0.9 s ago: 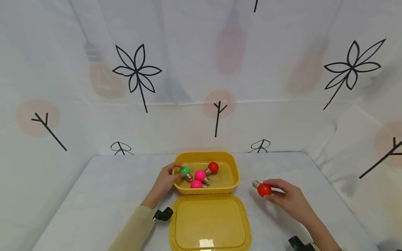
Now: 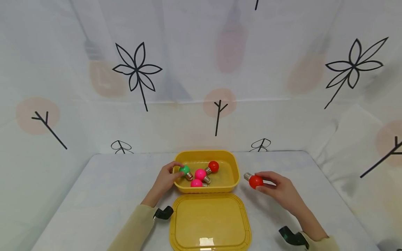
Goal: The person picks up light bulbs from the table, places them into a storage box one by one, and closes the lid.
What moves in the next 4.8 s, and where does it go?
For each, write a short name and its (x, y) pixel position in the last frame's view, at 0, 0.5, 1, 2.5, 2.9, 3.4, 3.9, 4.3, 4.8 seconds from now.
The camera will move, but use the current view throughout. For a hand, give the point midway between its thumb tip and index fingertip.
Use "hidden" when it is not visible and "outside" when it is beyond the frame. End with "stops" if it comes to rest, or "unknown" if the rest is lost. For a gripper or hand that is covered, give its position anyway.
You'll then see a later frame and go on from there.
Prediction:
red light bulb: (254, 181) (249, 176) (243, 172) (226, 166) (221, 164) (217, 163) (213, 162) (211, 160) (209, 158)
right hand: (262, 181) (256, 177) (250, 171) (234, 164) (229, 162) (224, 161) (220, 159) (217, 159) (215, 155)

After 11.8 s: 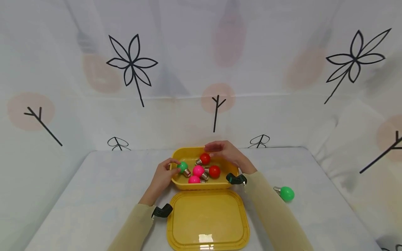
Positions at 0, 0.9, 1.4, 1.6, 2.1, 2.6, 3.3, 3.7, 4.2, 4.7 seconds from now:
right hand: (213, 151) (215, 150) (228, 150) (236, 151) (255, 160) (282, 167) (297, 184) (297, 189) (295, 192) (292, 192)

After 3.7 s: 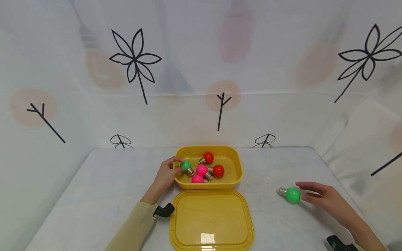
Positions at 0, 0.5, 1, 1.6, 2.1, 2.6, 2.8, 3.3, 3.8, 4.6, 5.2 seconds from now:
green light bulb: (291, 195) (291, 194) (290, 194) (290, 195) (291, 194) (289, 193) (288, 193) (284, 192) (280, 189) (272, 181) (266, 176)
right hand: (304, 191) (302, 194) (299, 194) (299, 195) (299, 195) (298, 193) (296, 192) (291, 191) (288, 188) (280, 181) (274, 175)

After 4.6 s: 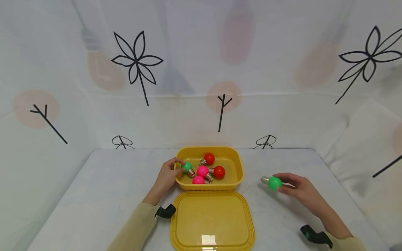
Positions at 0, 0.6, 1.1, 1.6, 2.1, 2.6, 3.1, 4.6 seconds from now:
green light bulb: (273, 183) (267, 177) (261, 171) (256, 167) (247, 163) (241, 159) (237, 159) (224, 154)
right hand: (281, 182) (275, 176) (269, 171) (263, 167) (255, 163) (248, 159) (244, 158) (230, 151)

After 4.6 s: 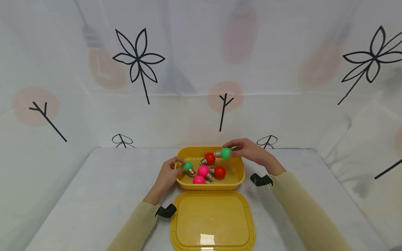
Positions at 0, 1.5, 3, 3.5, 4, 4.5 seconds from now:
green light bulb: (225, 153) (218, 159) (218, 162) stops
right hand: (231, 151) (223, 158) stops

